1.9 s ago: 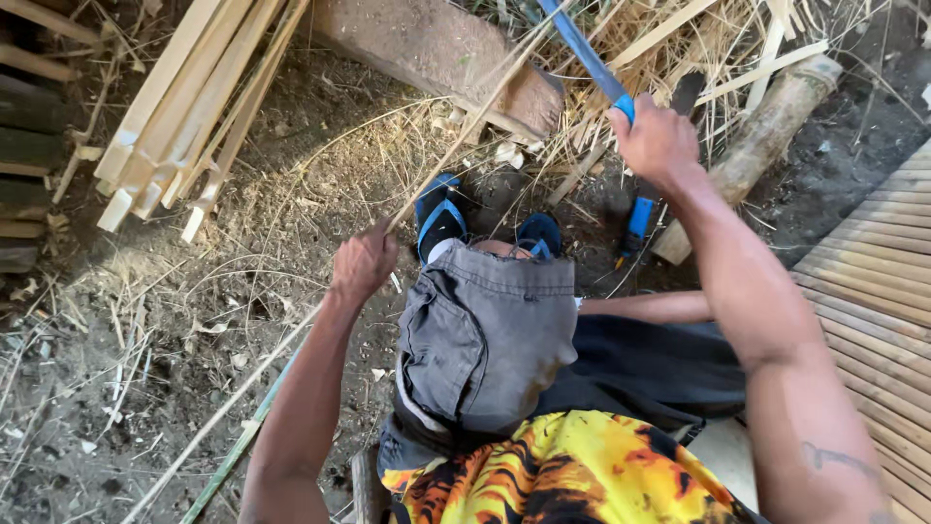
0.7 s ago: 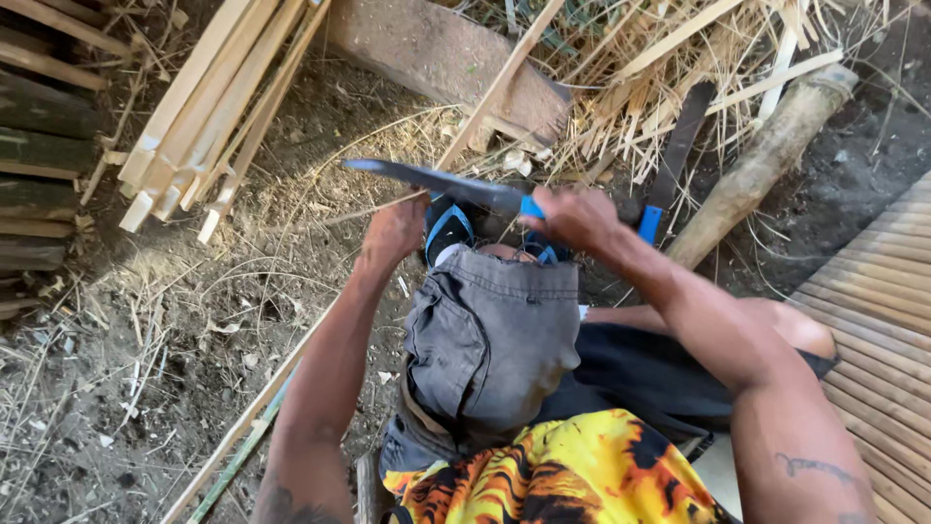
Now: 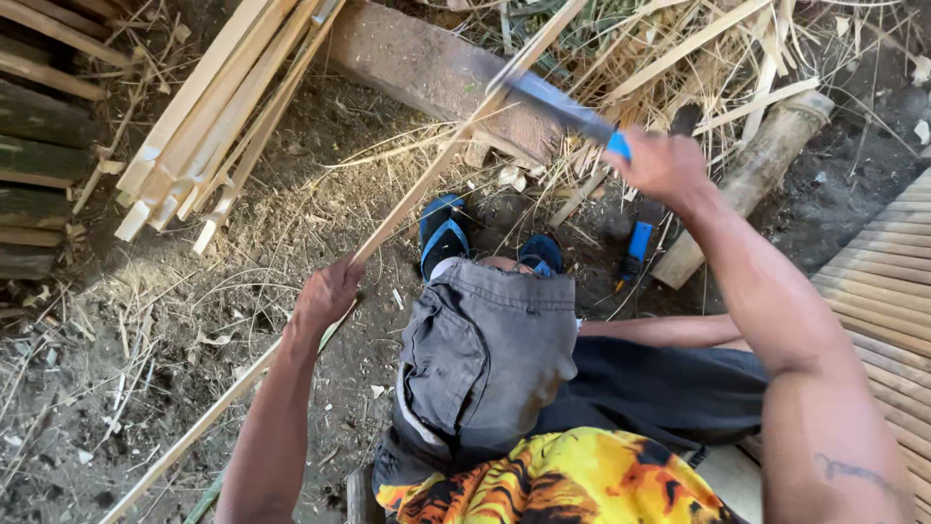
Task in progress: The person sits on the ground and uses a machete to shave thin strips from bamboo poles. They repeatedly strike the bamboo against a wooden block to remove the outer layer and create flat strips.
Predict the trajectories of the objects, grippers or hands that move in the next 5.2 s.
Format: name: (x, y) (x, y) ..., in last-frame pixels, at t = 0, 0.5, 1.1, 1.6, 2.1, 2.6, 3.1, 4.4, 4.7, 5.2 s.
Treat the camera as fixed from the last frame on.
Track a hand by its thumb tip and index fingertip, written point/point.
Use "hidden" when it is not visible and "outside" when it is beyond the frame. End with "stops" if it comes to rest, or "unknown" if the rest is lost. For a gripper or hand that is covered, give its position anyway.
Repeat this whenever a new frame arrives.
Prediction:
blue-handled machete: (564, 109) (506, 181) (489, 159) (536, 146) (463, 210) (531, 119) (627, 73) (549, 111) (507, 171) (615, 139)
long green-backed bamboo strip: (342, 277) (336, 279) (365, 252) (356, 272) (382, 255) (367, 269) (349, 266) (243, 221) (204, 90) (400, 212)
left hand: (354, 262)/(356, 258) (346, 269)/(343, 271) (392, 223)/(385, 211) (370, 263)/(364, 253) (398, 229)/(401, 233) (392, 240)/(393, 241) (351, 273)/(348, 268) (339, 169)/(262, 165) (260, 115)/(197, 96) (413, 209)/(396, 205)
right hand: (627, 135)/(654, 136) (572, 197)/(593, 189) (538, 208)/(560, 206) (601, 162)/(623, 159) (525, 221)/(544, 218) (564, 180)/(586, 184) (648, 137)/(663, 147) (588, 183)/(598, 172) (558, 232)/(573, 227) (600, 205)/(615, 208)

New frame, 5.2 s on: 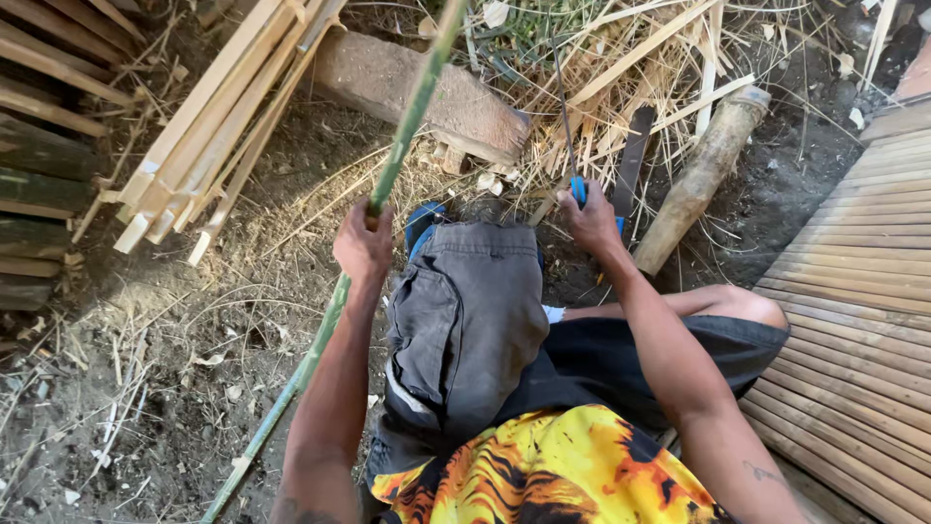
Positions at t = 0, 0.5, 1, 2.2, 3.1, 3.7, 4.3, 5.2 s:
blue-handled machete: (567, 134) (515, 128) (520, 132) (500, 120) (542, 104) (566, 86) (492, 126) (479, 133)
long green-backed bamboo strip: (375, 211) (396, 207) (398, 194) (392, 232) (384, 243) (382, 240) (381, 228) (375, 231)
left hand: (387, 207)/(372, 205) (419, 213)/(413, 180) (365, 201)/(383, 192) (387, 241)/(378, 247) (369, 267)/(366, 279) (358, 276)/(345, 270) (371, 243)/(363, 250) (380, 228)/(379, 243)
right hand: (560, 194)/(575, 197) (534, 191)/(551, 179) (526, 189)/(541, 182) (535, 152)/(559, 155) (557, 148)/(581, 155) (586, 135)/(607, 138) (542, 178)/(564, 170) (518, 183)/(540, 185)

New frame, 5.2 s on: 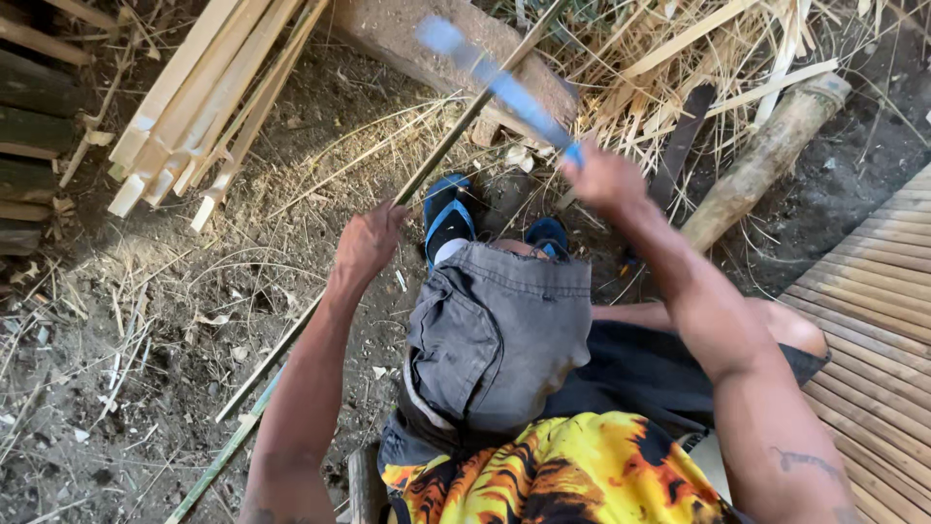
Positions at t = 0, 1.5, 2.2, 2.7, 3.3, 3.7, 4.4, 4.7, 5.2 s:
blue-handled machete: (519, 102) (489, 120) (615, 71) (650, 48) (677, 30) (458, 195) (553, 74) (484, 157) (661, 41)
long green-backed bamboo strip: (396, 204) (363, 246) (401, 224) (354, 251) (361, 254) (365, 244) (365, 253) (376, 233) (370, 232)
left hand: (401, 202)/(399, 215) (376, 235)/(370, 240) (444, 176)/(445, 145) (358, 251)/(355, 245) (368, 247)/(368, 250) (392, 213)/(394, 230) (390, 224)/(383, 230) (398, 205)/(396, 198) (374, 223)/(374, 213)
right hand: (557, 164)/(580, 167) (546, 168)/(568, 163) (618, 123)/(639, 133) (635, 104)/(657, 112) (661, 69)/(672, 90) (530, 205)/(553, 196) (591, 145)/(612, 146) (540, 197)/(566, 195) (659, 105)/(677, 109)

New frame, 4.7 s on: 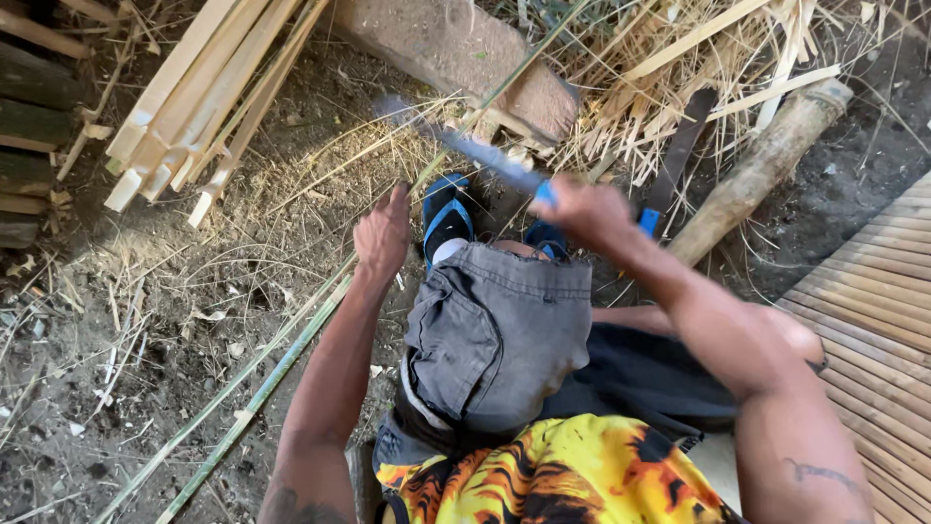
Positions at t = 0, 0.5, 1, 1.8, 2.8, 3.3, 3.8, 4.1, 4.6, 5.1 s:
blue-handled machete: (487, 157) (667, 41) (610, 54) (537, 94) (598, 71) (604, 68) (622, 52) (724, 66) (536, 113) (476, 203)
long green-backed bamboo strip: (378, 233) (372, 232) (347, 284) (370, 260) (402, 235) (395, 254) stops
left hand: (400, 205)/(399, 197) (376, 222)/(376, 213) (345, 285)/(345, 268) (398, 232)/(396, 222) (435, 172)/(438, 191) (420, 213)/(423, 227) (415, 231)/(414, 234) (407, 233)/(408, 235) (417, 224)/(411, 227) (413, 225)/(415, 214)
right hand: (543, 198)/(569, 196) (664, 106)/(683, 110) (630, 116)/(659, 119) (589, 157)/(614, 154) (608, 128)/(634, 132) (611, 115)/(636, 122) (629, 131)/(655, 126) (691, 97)/(695, 110) (584, 167)/(600, 164) (544, 220)/(570, 209)

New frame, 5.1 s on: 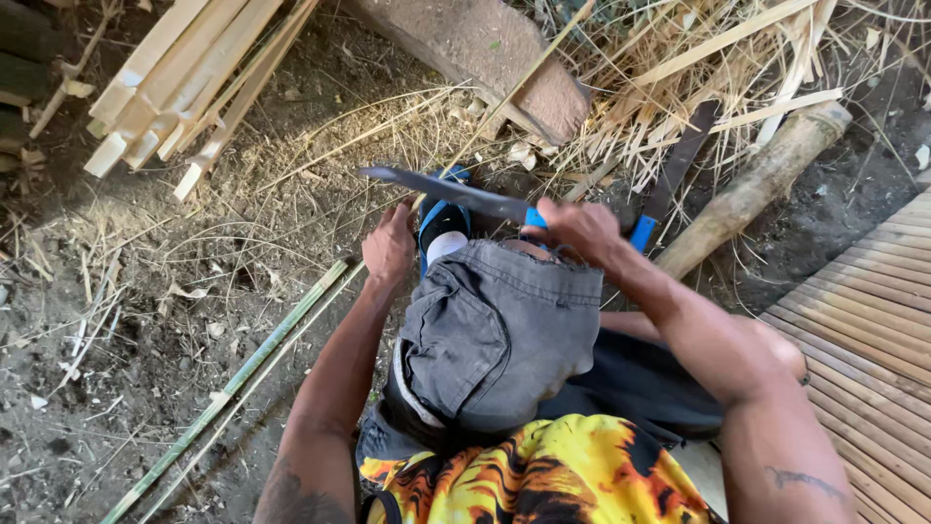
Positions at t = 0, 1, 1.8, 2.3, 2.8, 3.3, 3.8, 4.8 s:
blue-handled machete: (473, 198) (617, 59) (603, 107) (645, 88) (678, 45) (506, 114) (698, 41) (526, 125)
long green-backed bamboo strip: (381, 245) (364, 244) (370, 249) (376, 234) (372, 230) (393, 217) (349, 258) (218, 433)
left hand: (407, 216)/(409, 206) (403, 213)/(386, 198) (387, 240)/(374, 236) (408, 208)/(404, 174) (398, 213)/(396, 193) (427, 179)/(434, 184) (365, 243)/(367, 252) (334, 316)/(333, 301)
right hand: (540, 219)/(565, 210) (616, 132)/(638, 133) (646, 161)/(665, 157) (630, 156)/(643, 162) (667, 97)/(689, 108) (538, 183)/(563, 185) (685, 89)/(698, 107) (544, 200)/(553, 205)

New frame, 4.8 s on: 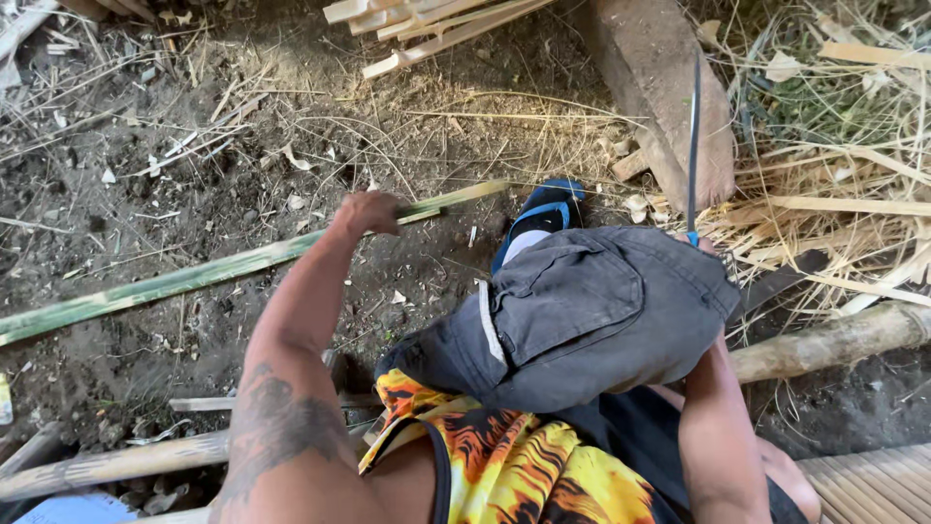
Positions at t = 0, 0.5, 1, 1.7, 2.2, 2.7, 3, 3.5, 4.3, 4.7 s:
blue-handled machete: (694, 163) (680, 150) (696, 177) (727, 220) (718, 155) (714, 141) (754, 150) (654, 152) (709, 127) (775, 135)
long green-backed bamboo strip: (255, 259) (288, 198) stops
pale bamboo strip with a node: hidden hidden outside (672, 109) (704, 142) (689, 138) (688, 141) (673, 137) (631, 131) (600, 134)
left hand: (408, 226)/(413, 214) (468, 144)/(471, 118) (439, 9)/outside (562, 158)/(546, 152) (603, 169)/(604, 174) (573, 166)/(561, 187) (566, 170)/(553, 190) (548, 170)/(539, 184) (546, 164)/(531, 141) (495, 173)/(476, 152)
right hand: (666, 236)/(666, 246) (658, 227)/(664, 239) (664, 239)/(671, 253) (680, 247)/(696, 256) (691, 235)/(701, 244) (702, 225)/(708, 240) (714, 221)/(722, 237) (685, 220)/(696, 236) (704, 198)/(721, 210) (758, 195)/(773, 210)

